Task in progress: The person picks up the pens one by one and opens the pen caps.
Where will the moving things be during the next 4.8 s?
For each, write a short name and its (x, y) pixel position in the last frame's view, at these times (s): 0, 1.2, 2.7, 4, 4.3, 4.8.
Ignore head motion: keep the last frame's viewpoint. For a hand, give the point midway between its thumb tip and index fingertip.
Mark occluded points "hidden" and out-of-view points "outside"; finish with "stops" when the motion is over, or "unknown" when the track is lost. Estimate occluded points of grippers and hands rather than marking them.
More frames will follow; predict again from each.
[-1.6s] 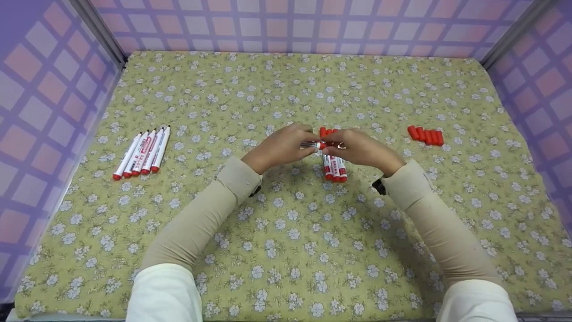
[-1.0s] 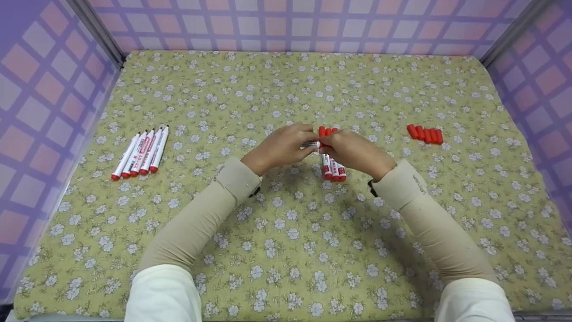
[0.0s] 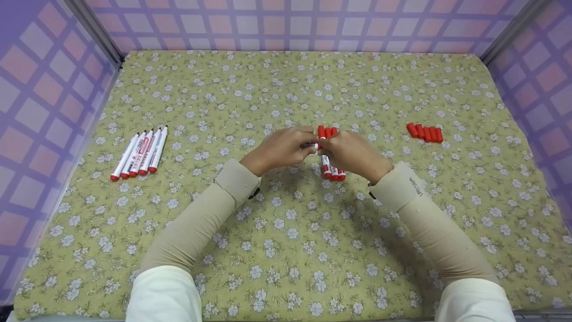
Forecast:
white marker with red end: (309, 146) (310, 147) (280, 138) (207, 131) (191, 139) (176, 143)
left hand: (317, 144) (315, 147) (285, 137) (210, 124) (194, 125) (175, 130)

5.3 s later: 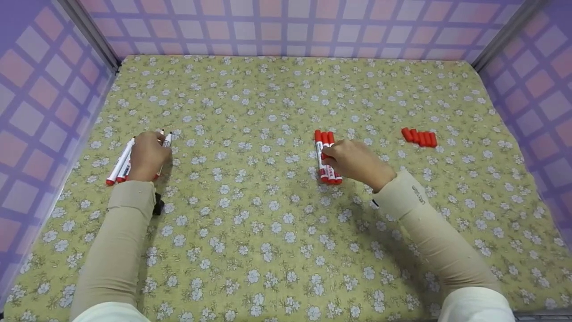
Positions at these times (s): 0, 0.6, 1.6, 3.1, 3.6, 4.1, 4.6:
red marker cap: (326, 156) (329, 157) (345, 148) (411, 129) (430, 127) (440, 130) (442, 136)
left hand: (165, 141) (164, 142) (200, 136) (293, 151) (306, 150) (311, 146) (315, 145)
right hand: (322, 159) (325, 159) (338, 148) (405, 125) (422, 124) (434, 127) (437, 133)

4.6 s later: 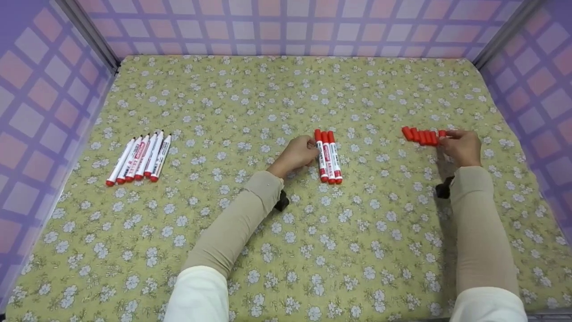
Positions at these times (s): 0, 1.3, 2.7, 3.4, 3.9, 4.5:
white marker with red end: (321, 157) (319, 156) (313, 154) (308, 149) (309, 144) (306, 144)
right hand: (437, 131) (437, 132) (440, 129) (415, 123) (385, 118) (340, 126)

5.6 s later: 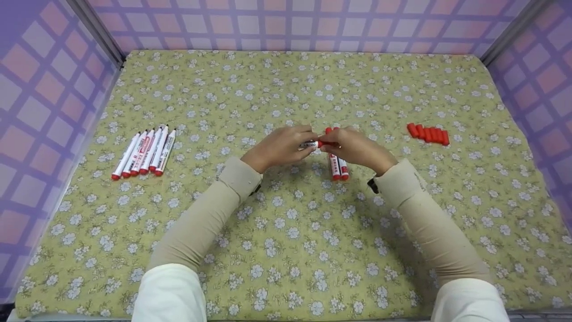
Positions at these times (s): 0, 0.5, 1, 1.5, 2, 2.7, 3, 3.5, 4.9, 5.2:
white marker with red end: (309, 145) (309, 148) (308, 148) (307, 148) (304, 147) (295, 144) (286, 143) (267, 141) (199, 145) (190, 148)
left hand: (315, 142) (314, 147) (313, 147) (314, 146) (310, 146) (301, 143) (294, 141) (272, 140) (203, 132) (194, 133)

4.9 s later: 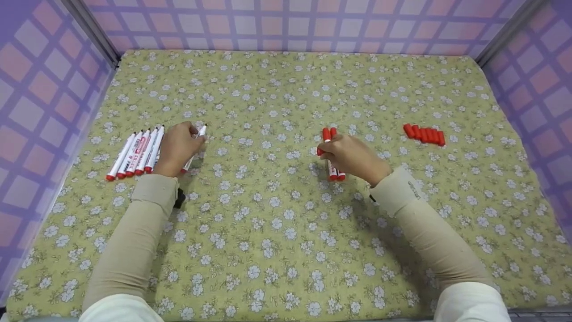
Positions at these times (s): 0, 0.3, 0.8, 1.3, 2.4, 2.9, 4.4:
white marker with red end: (196, 146) (186, 149) (175, 149) (173, 150) hidden hidden (170, 154)
red marker cap: (320, 151) (320, 151) (322, 153) (322, 154) (326, 149) (336, 143) (390, 127)
left hand: (199, 132) (190, 133) (175, 138) (173, 142) (181, 130) (206, 131) (292, 143)
right hand: (318, 154) (318, 153) (319, 155) (319, 154) (322, 151) (332, 143) (380, 127)

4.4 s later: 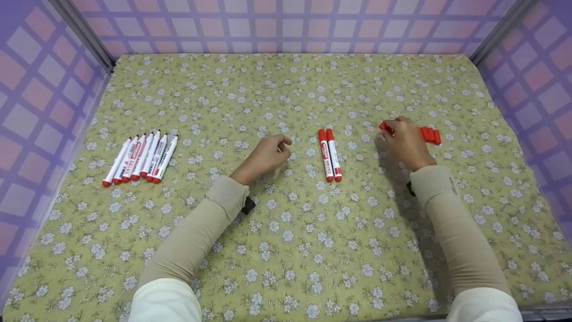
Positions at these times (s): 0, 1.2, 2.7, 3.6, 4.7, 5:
red marker cap: (385, 127) (435, 124) (443, 137) hidden (442, 138) (442, 138)
left hand: (288, 145) (319, 144) stops
right hand: (376, 128) (426, 122) (441, 131) unknown

